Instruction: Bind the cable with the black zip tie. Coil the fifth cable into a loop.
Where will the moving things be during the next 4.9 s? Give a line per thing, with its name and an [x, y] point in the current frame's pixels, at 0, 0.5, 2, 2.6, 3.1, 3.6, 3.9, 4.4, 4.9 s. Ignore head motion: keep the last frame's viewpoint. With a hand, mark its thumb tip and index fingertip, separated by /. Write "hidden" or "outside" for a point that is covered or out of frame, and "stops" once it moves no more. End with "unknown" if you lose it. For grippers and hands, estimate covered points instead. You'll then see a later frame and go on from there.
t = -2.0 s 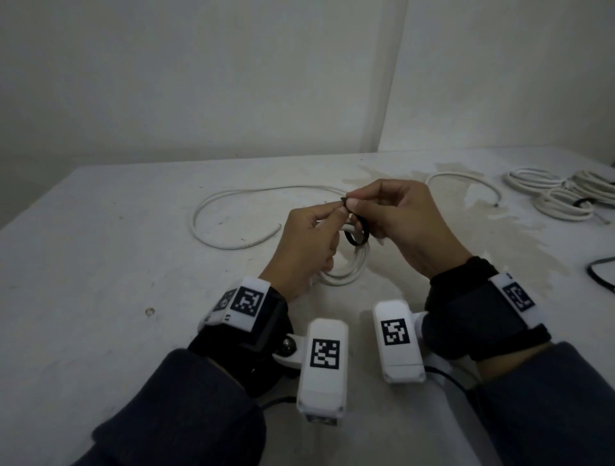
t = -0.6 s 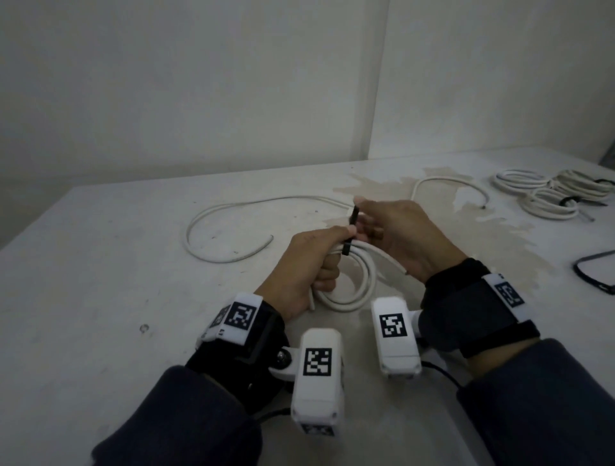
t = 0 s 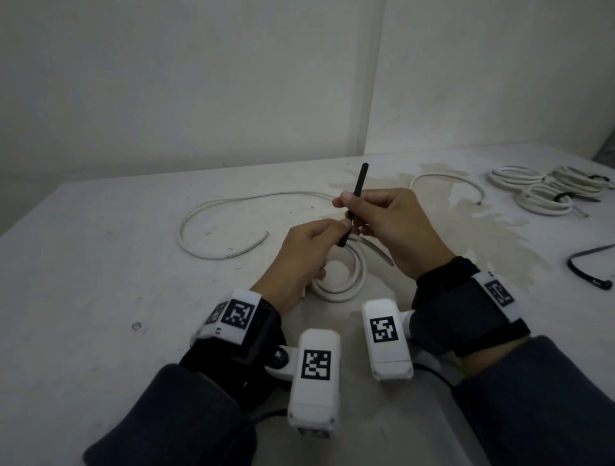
coiled white cable: [340, 270] [342, 274] [390, 243] [467, 197] [487, 192] [484, 191] stops
black zip tie: [354, 206] [357, 214] [402, 188] [466, 171] [503, 181] [498, 176] stops
long white cable: [275, 193] [275, 193] [275, 193] [295, 195] [299, 200] [352, 218] [324, 267] [305, 228] [280, 240]
left hand: [343, 218]/[358, 232] [349, 223]/[357, 242] [414, 191]/[401, 208] [437, 162]/[432, 183] [374, 148]/[375, 143] [389, 216]/[397, 210] [325, 237]/[301, 252] [296, 142]/[311, 96] [194, 206]/[192, 184]
right hand: [344, 192]/[335, 203] [348, 200]/[344, 212] [412, 191]/[406, 197] [483, 194]/[484, 191] [510, 181]/[514, 182] [475, 138]/[464, 165] [434, 193]/[460, 223] [410, 227]/[406, 236] [370, 184]/[358, 179]

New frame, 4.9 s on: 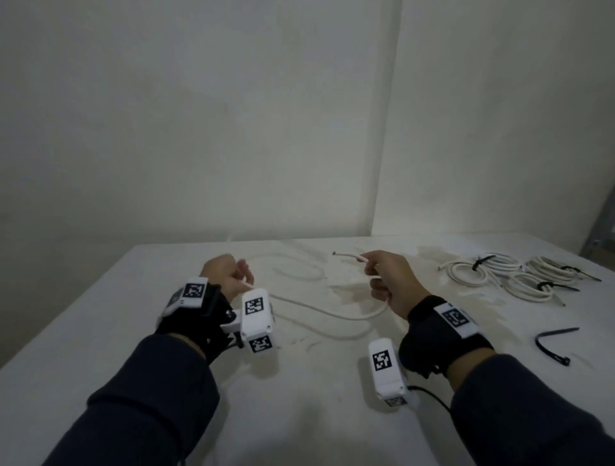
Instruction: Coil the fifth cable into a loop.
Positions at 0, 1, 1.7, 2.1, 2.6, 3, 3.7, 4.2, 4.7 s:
long white cable: [298, 304] [278, 300] [293, 300] [302, 287] [300, 287] [306, 286] [313, 295] [316, 292] [314, 290]
left hand: [241, 274]/[243, 259] [280, 292]/[281, 283] [323, 322]/[324, 316] [305, 293]/[310, 292] [301, 293]/[300, 296] [315, 302]/[325, 294] [306, 280]/[317, 303] [313, 277]/[320, 297] [320, 283]/[314, 294]
right hand: [368, 266]/[359, 261] [340, 270]/[342, 279] [318, 306]/[324, 288] [302, 307]/[302, 295] [319, 301]/[326, 281] [330, 268]/[321, 288] [308, 280]/[323, 294] [318, 302]/[313, 267] [311, 299]/[312, 287]

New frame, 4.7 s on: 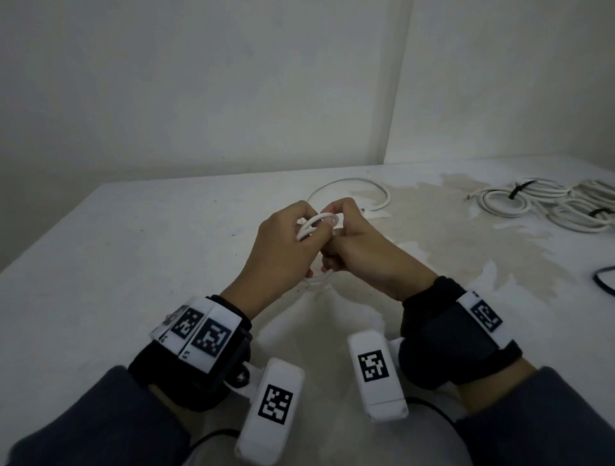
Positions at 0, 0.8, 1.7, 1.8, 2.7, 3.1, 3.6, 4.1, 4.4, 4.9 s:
long white cable: [322, 226] [337, 213] [331, 237] [332, 237] [322, 228] [320, 227] [335, 235] [336, 220] [332, 209] [375, 177]
left hand: [330, 216]/[322, 231] [307, 201]/[309, 233] [331, 196]/[352, 199] [331, 194]/[356, 197] [319, 182]/[312, 190] [311, 174]/[314, 193] [348, 184]/[339, 203] [354, 177]/[347, 187] [348, 166]/[346, 172] [357, 243]/[351, 226]
right hand: [318, 237]/[319, 221] [367, 179]/[356, 191] [329, 212]/[323, 228] [330, 211]/[343, 204] [333, 197]/[331, 196] [327, 205]/[315, 189] [337, 204]/[332, 191] [340, 198]/[351, 210] [347, 191]/[324, 188] [402, 161]/[393, 165]

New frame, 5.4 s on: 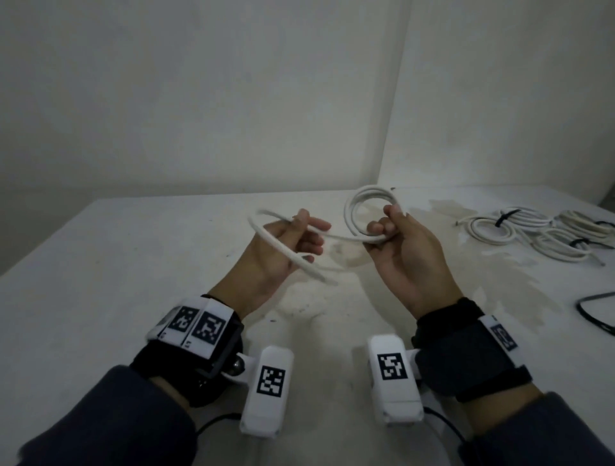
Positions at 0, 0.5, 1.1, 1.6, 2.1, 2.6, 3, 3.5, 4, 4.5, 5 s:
long white cable: [365, 217] [339, 237] [322, 260] [323, 254] [316, 256] [312, 260] [302, 256] [298, 245] [325, 252] [318, 262] [317, 249]
left hand: [309, 211]/[330, 228] [301, 216]/[319, 234] [310, 208]/[331, 222] [326, 220]/[335, 221] [324, 224]/[335, 223] [307, 212]/[314, 230] [294, 203]/[302, 225] [271, 202]/[285, 229] [302, 230]/[320, 232] [308, 220]/[324, 226] [299, 217]/[312, 222]
right hand: [390, 207]/[385, 209] [361, 218]/[352, 224] [329, 236]/[320, 249] [329, 231]/[335, 234] [343, 230]/[341, 249] [349, 230]/[340, 234] [326, 256]/[329, 248] [308, 251]/[312, 221] [337, 244]/[337, 221] [337, 232]/[324, 224] [375, 212]/[373, 207]

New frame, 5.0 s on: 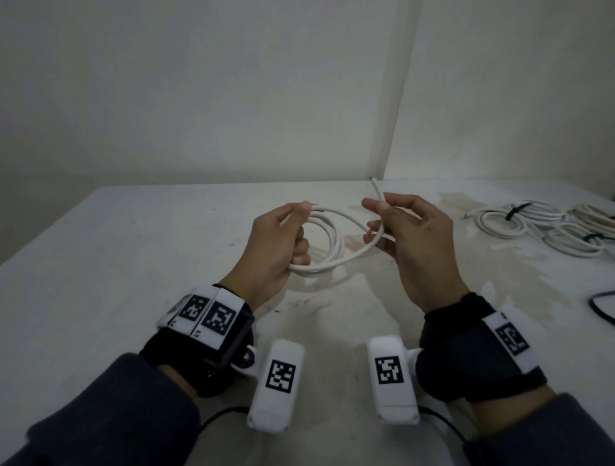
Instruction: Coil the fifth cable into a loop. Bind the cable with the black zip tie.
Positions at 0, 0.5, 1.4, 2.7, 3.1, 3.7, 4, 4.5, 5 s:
long white cable: [323, 239] [316, 249] [328, 263] [319, 237] [331, 245] [333, 255] [329, 266] [373, 274] [376, 297]
black zip tie: [593, 303] [593, 303] [593, 303] [593, 303] [593, 303] [593, 303] [593, 303] [593, 303] [578, 320]
left hand: [305, 206]/[319, 211] [288, 205]/[300, 209] [330, 216]/[335, 234] [294, 210]/[289, 219] [316, 203]/[311, 238] [324, 218]/[299, 244] [317, 242]/[327, 245] [366, 236]/[373, 253] [372, 259]/[366, 272]
right hand: [384, 202]/[382, 197] [348, 231]/[346, 219] [348, 220]/[346, 216] [341, 228]/[341, 218] [346, 229]/[346, 221] [337, 246]/[337, 239] [335, 249]/[331, 238] [374, 260]/[370, 253] [549, 304]/[566, 309]

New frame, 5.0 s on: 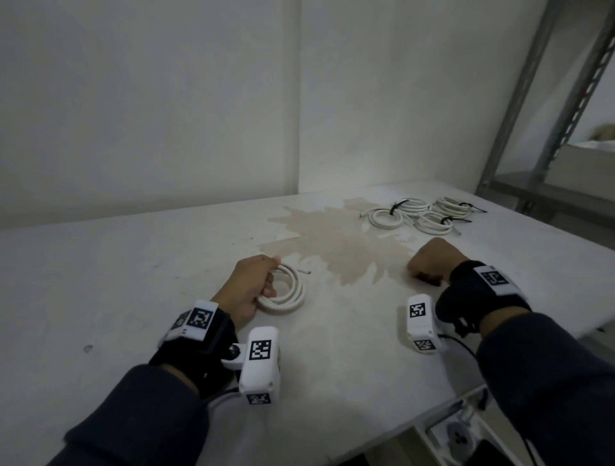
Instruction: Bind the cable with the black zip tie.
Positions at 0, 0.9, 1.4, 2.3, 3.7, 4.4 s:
long white cable: [283, 287] [243, 288] [238, 285] [240, 286] [258, 291] [259, 292]
black zip tie: [428, 279] [248, 242] [238, 236] [244, 257] [266, 250] [266, 240]
left hand: [277, 258]/[270, 268] [235, 251]/[230, 264] [228, 251]/[233, 260] [229, 243]/[243, 245] [256, 246]/[254, 270] [255, 240]/[269, 254]
right hand: [411, 271]/[420, 272] [240, 270]/[242, 264] [234, 245]/[235, 249] [243, 244]/[229, 235] [274, 228]/[274, 228] [274, 208]/[272, 211]

